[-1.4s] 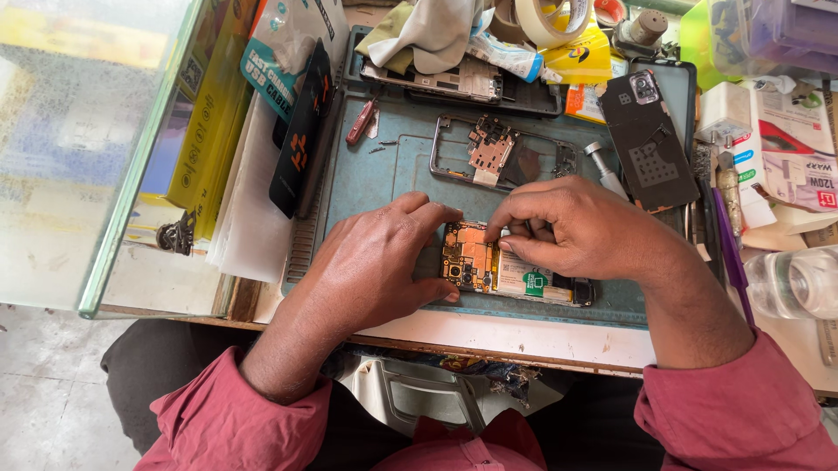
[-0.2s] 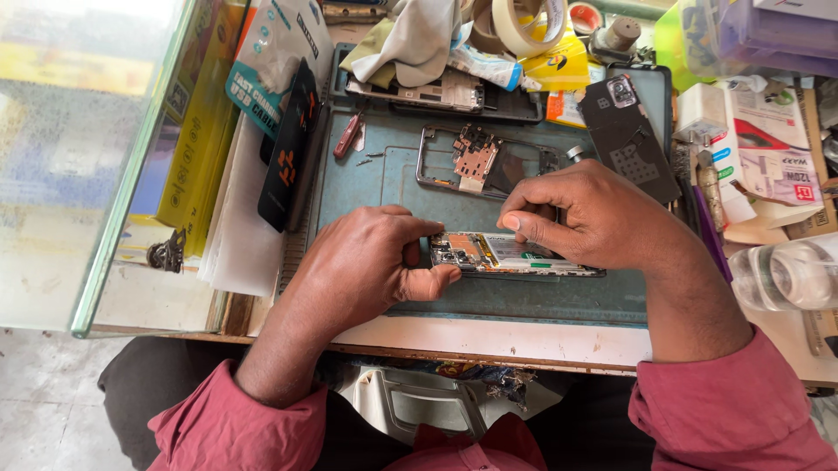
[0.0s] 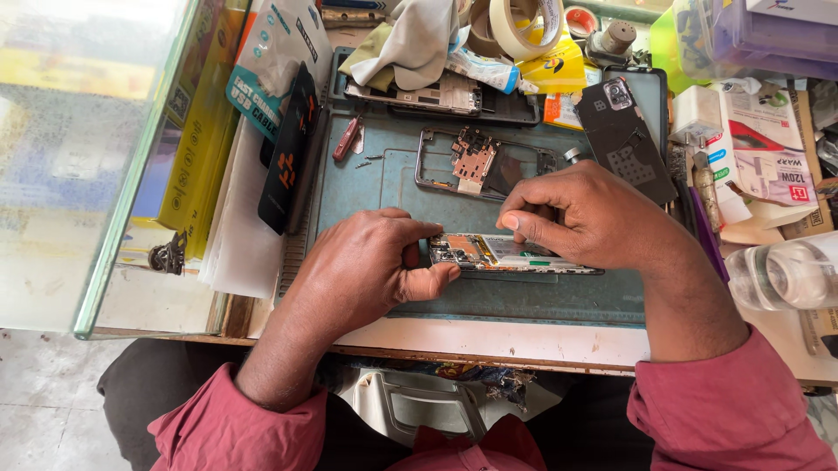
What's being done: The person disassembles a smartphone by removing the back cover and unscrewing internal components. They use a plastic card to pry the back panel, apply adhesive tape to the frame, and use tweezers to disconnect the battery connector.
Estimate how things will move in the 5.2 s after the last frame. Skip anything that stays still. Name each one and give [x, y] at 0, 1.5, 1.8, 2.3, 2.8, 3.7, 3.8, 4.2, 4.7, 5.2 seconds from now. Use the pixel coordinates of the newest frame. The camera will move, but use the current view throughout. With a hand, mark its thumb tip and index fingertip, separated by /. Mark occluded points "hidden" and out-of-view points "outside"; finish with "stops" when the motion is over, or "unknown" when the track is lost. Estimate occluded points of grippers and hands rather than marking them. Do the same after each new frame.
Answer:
opened smartphone body: [513, 254] [492, 274] [488, 273] [487, 273] [498, 274] [505, 277] [506, 277] [507, 279] [506, 275] [499, 289]
silver phone battery with yellow edges: [530, 255] [507, 274] [504, 274] [505, 272] [508, 246] [522, 231] [523, 231] [524, 232] [585, 178] [501, 220]
left hand: [463, 280]/[433, 234] [479, 317]/[453, 228] [486, 338]/[469, 234] [478, 330]/[470, 233] [476, 328]/[471, 235] [476, 331]/[470, 233] [477, 331]/[470, 232] [479, 332]/[475, 231] [484, 331]/[468, 231] [492, 263]/[467, 239]
right hand: [509, 225]/[507, 222] [525, 300]/[529, 280] [528, 309]/[528, 289] [504, 313]/[541, 287] [541, 265]/[550, 264] [538, 212]/[558, 221] [536, 211]/[559, 220] [510, 253]/[517, 196] [579, 173]/[588, 163] [524, 226]/[509, 209]

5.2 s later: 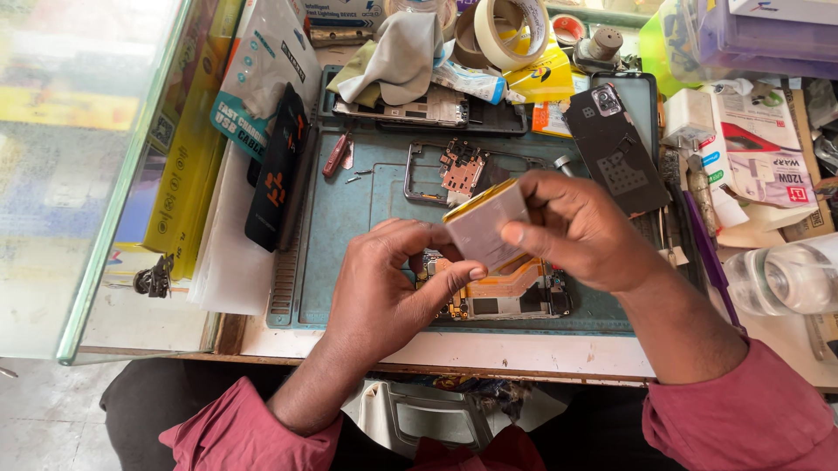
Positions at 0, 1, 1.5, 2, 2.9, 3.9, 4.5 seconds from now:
silver phone battery with yellow edges: [491, 228] [474, 263] [485, 280] [482, 261] [475, 273] stops
metal tweezers: [666, 233] [666, 233] [666, 233] [666, 233] [666, 233] [673, 232] [681, 213]
left hand: [481, 271]/[458, 248] [431, 232]/[445, 230] [439, 243]/[444, 254] [451, 251]/[454, 246] [451, 248]/[452, 246] [454, 254]/[451, 246] [455, 255]/[452, 247]
right hand: [514, 233]/[499, 217] [489, 269]/[494, 259] [499, 287]/[519, 276] [498, 272]/[520, 262] [663, 190]/[667, 162] [667, 227]/[677, 212] [671, 219]/[684, 209]

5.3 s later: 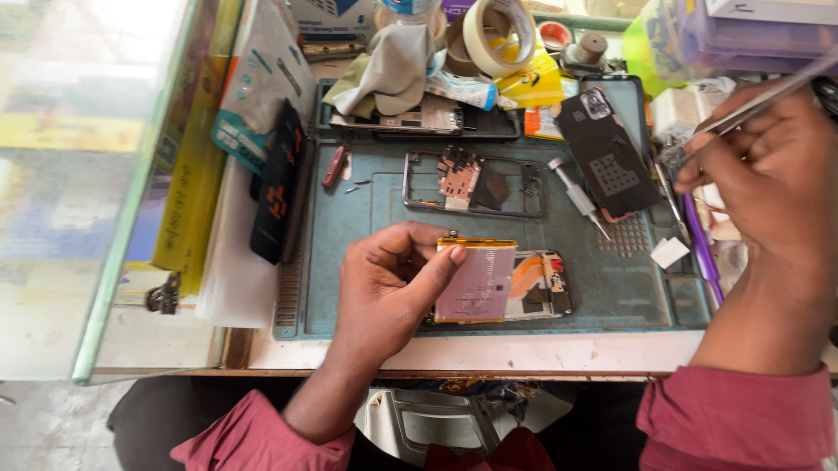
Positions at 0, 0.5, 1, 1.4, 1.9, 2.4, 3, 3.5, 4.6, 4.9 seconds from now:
silver phone battery with yellow edges: [474, 280] [501, 269] [495, 279] [493, 284] stops
metal tweezers: [759, 105] [588, 111] [546, 128] [542, 143] [536, 145] [539, 142] [549, 140] [560, 138] [582, 140] [582, 142]
left hand: [455, 254]/[456, 251] [491, 232]/[491, 224] [484, 245]/[488, 239] [483, 247]/[489, 241] [485, 251]/[487, 243] stops
right hand: [692, 137]/[709, 118] [555, 156]/[561, 138] [542, 176]/[548, 152] [531, 189]/[544, 164] [529, 193]/[541, 166] [533, 190]/[543, 166] [535, 191]/[544, 166] [535, 193]/[545, 169] [537, 195]/[547, 175] [538, 196]/[547, 175]

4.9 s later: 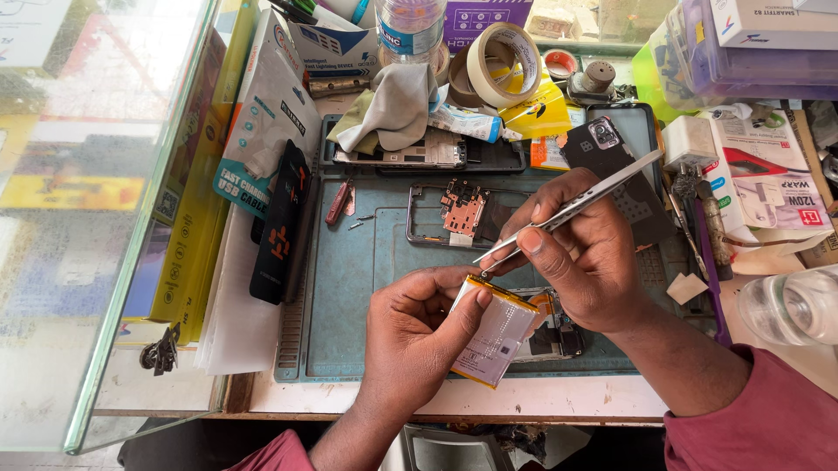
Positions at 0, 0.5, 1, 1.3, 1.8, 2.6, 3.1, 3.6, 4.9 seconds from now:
metal tweezers: [568, 211] [573, 212] [572, 212] [575, 213] [582, 222] [584, 218] [580, 215] [575, 218] [573, 217]

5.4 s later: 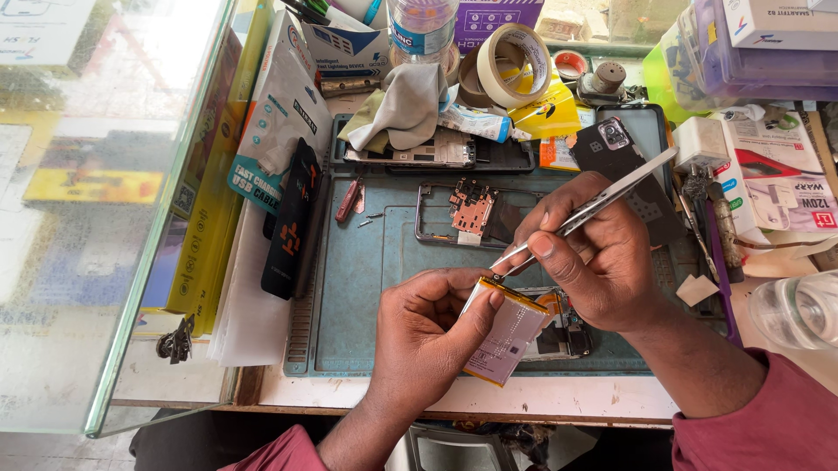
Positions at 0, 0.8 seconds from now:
left hand: [496, 299]/[497, 289] [483, 288]/[483, 275]

